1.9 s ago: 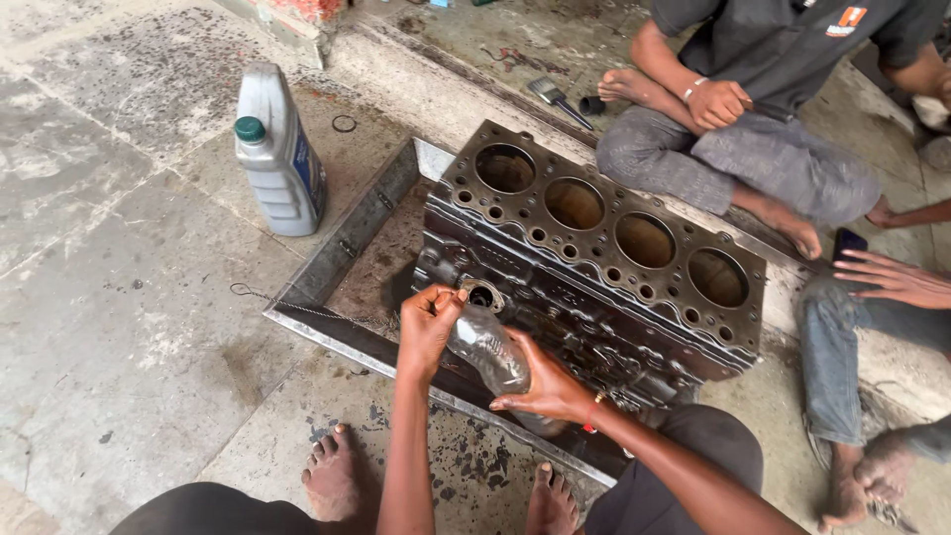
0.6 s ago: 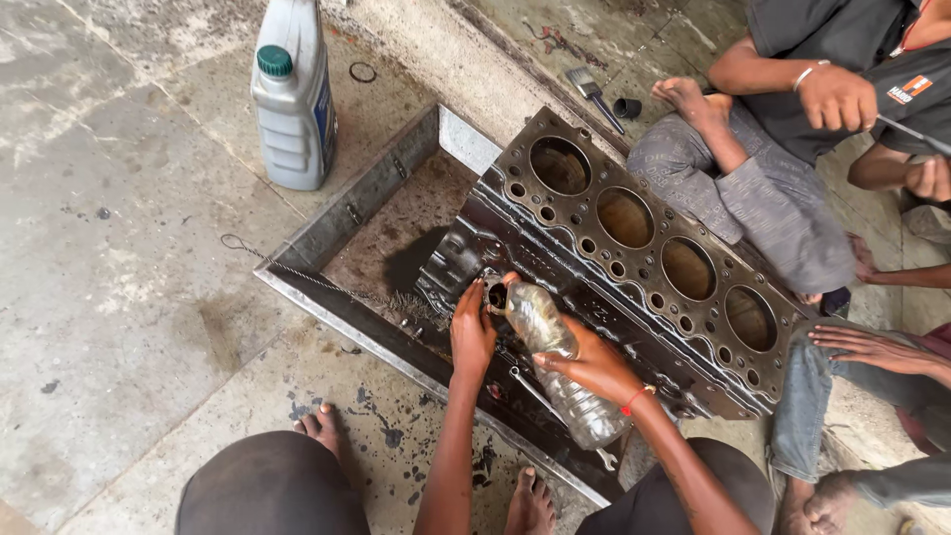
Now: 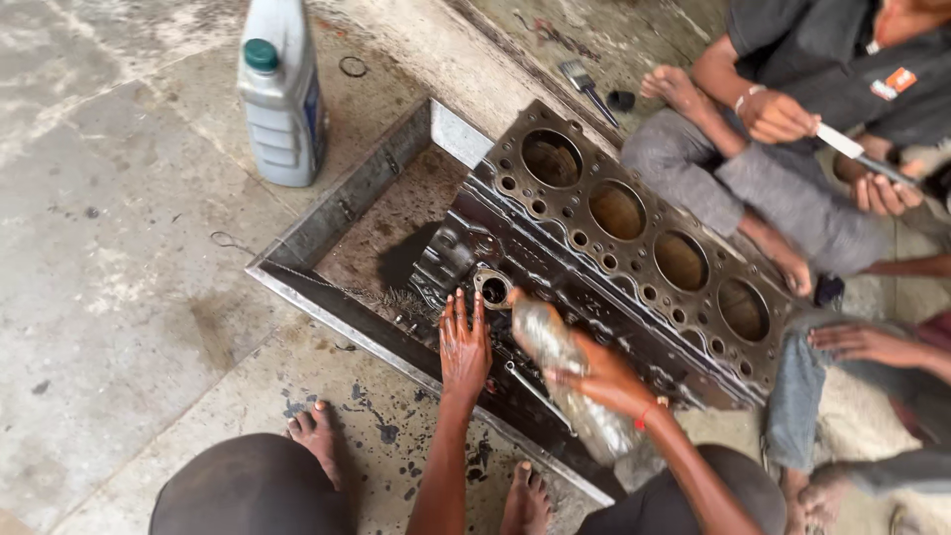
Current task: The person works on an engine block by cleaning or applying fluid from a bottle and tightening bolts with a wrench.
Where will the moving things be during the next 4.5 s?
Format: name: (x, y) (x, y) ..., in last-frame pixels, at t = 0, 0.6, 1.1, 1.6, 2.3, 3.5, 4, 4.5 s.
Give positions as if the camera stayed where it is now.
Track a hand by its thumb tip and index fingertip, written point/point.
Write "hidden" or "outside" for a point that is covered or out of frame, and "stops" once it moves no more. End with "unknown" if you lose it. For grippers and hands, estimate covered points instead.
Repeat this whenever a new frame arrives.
clear plastic bottle with orange cap: (575, 382) (579, 384) (560, 371) (552, 357) (580, 375) (569, 389) (561, 369) (573, 392)
left hand: (485, 327)/(475, 293) (484, 327)/(458, 294) (484, 327)/(455, 293) (486, 328)/(456, 293) (488, 319)/(464, 287) (459, 295)/(451, 290) (483, 315)/(468, 285) (490, 311)/(467, 282)
right hand: (548, 380)/(562, 335) (552, 379)/(567, 331) (538, 369)/(550, 324) (528, 363)/(546, 313) (555, 378)/(570, 328) (556, 381)/(555, 327) (558, 328)/(546, 316) (574, 350)/(556, 367)

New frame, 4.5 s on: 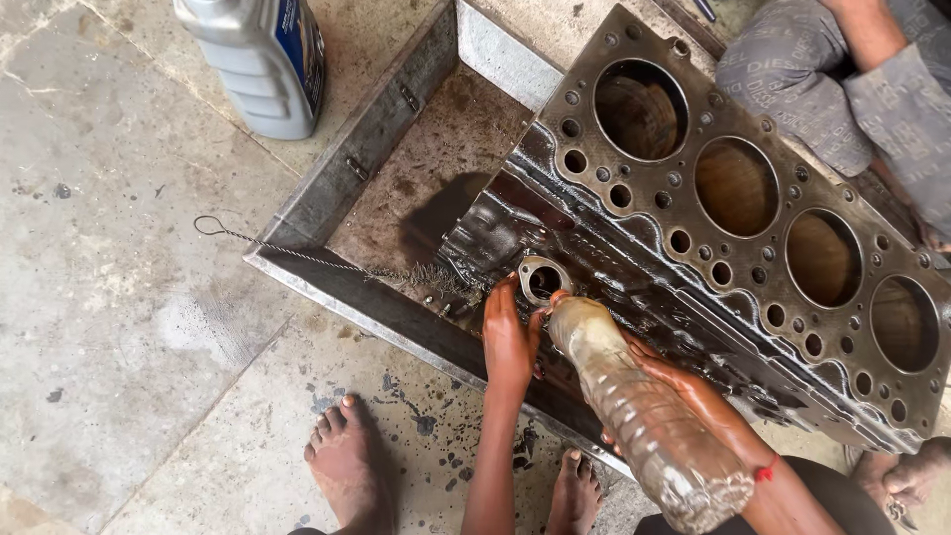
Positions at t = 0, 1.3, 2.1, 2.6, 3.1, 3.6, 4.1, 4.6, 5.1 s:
clear plastic bottle with orange cap: (642, 412) (628, 426) (583, 413) (507, 353) (406, 225) (389, 209) stops
left hand: (540, 312)/(512, 276) (543, 311)/(513, 278) (517, 299)/(520, 307) (497, 317)/(474, 296) (431, 201)/(400, 180) (460, 185)/(425, 128) (537, 165)/(537, 131) (545, 148)/(561, 137) (561, 141)/(574, 145)
right hand: (648, 366)/(621, 379) (630, 371)/(626, 334) (582, 395)/(606, 325) (548, 386)/(572, 300) (618, 333)/(623, 281) (621, 308)/(603, 284) (584, 360)/(571, 349) (533, 339)/(531, 327) (527, 313)/(521, 315)

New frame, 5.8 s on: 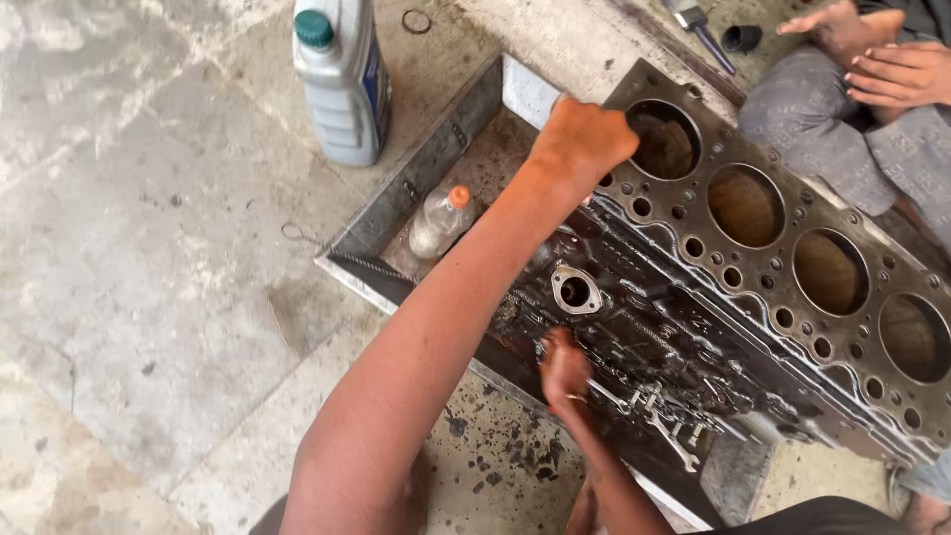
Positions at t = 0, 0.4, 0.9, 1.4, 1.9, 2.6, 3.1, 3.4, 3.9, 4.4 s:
long steel ring wrench: (602, 391) (602, 391) (602, 391) (602, 391) (582, 391) (583, 401) (653, 417) (665, 415) (668, 427) (668, 427)
left hand: (573, 190)/(582, 172) (581, 175)/(593, 166) (578, 167)/(588, 164) (569, 173)/(579, 171) (557, 391)/(564, 383) (587, 403)/(599, 388) (573, 380)/(596, 370) (546, 377)/(568, 373) (465, 314)/(461, 305) (461, 303)/(456, 299)
right hand: (545, 341)/(550, 337) (493, 320)/(486, 310) (575, 363)/(582, 351) (570, 365)/(568, 356) (598, 388)/(598, 381) (605, 405)/(610, 393) (636, 434)/(645, 422) (619, 402)/(619, 394) (588, 387)/(579, 368) (594, 388)/(586, 371)

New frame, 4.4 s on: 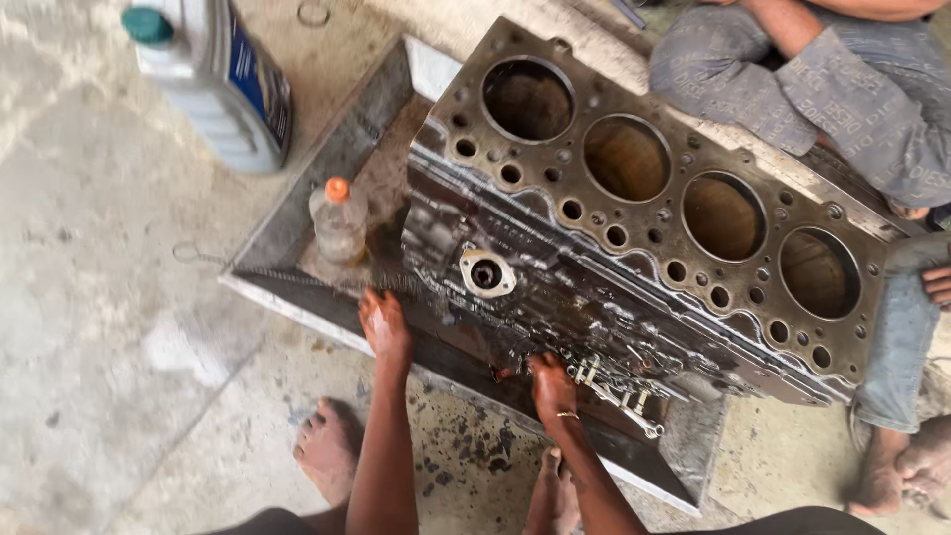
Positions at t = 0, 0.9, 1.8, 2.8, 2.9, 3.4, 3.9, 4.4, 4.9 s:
left hand: (393, 302)/(389, 297) (524, 352)/(527, 348) (456, 338)/(470, 359) (463, 256)/(475, 240) (459, 236)/(472, 219) (448, 242)/(458, 232) (450, 284)/(467, 270) (448, 272)/(476, 260) (452, 273)/(474, 266)
right hand: (543, 372)/(533, 357) (539, 364)/(536, 351) (571, 400)/(574, 395) (541, 301)/(521, 294) (535, 299)/(517, 293) (530, 300)/(510, 287) (546, 299)/(527, 284) (536, 294)/(520, 280) (537, 295)/(519, 281)

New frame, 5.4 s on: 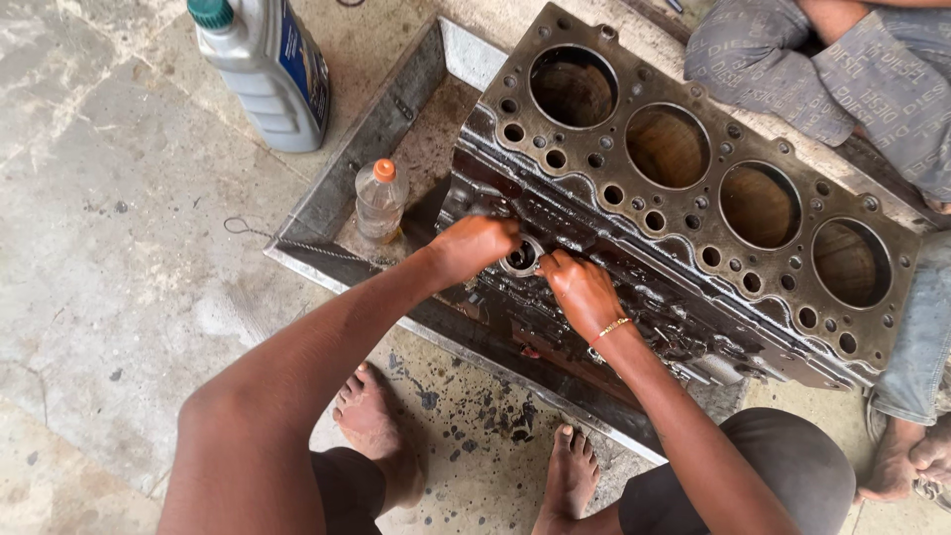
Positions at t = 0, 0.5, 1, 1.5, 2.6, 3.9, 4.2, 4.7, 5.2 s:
left hand: (482, 251)/(505, 246) (479, 251)/(502, 247) (482, 253)/(506, 248) (481, 255)/(502, 251) (484, 279)/(501, 259) (497, 290)/(509, 278) (492, 298)/(507, 284) (492, 300)/(510, 276) (490, 288)/(507, 278)
right hand: (553, 273)/(549, 266) (553, 272)/(546, 261) (543, 273)/(549, 266) (544, 275)/(542, 263) (547, 288)/(538, 260) (541, 286)/(537, 258) (538, 286)/(537, 258) (546, 278)/(537, 254) (537, 277)/(544, 262)

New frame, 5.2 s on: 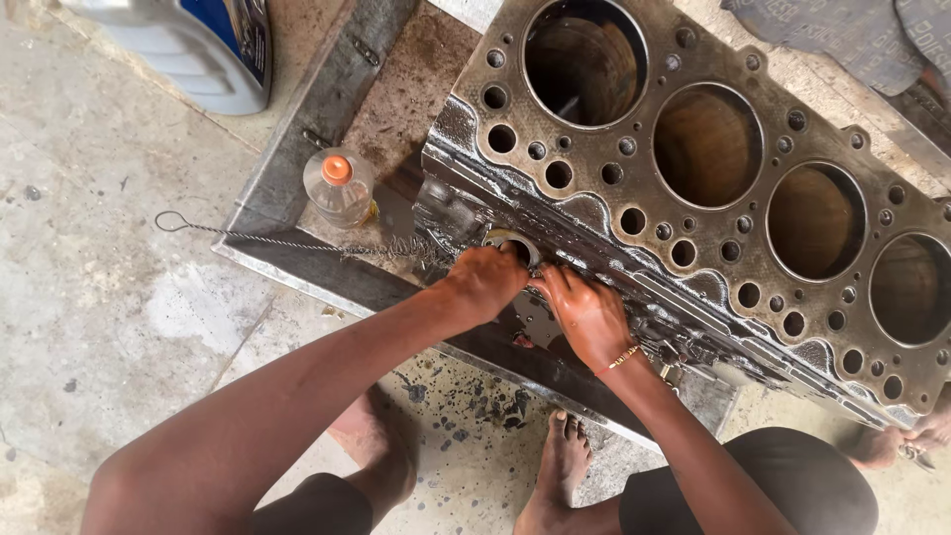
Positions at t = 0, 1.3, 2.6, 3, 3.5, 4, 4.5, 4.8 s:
left hand: (482, 296)/(502, 280) (511, 273)/(520, 274) (488, 286)/(504, 272) (463, 287)/(474, 275) (436, 225)/(422, 208) (461, 181)/(433, 168) (464, 180)/(428, 164) (464, 179)/(430, 161)
right hand: (539, 288)/(547, 269) (529, 297)/(544, 272) (524, 283)/(518, 272) (529, 330)/(519, 319) (519, 325)/(521, 317) (510, 253)/(495, 236) (513, 251)/(492, 229) (498, 242)/(503, 229)

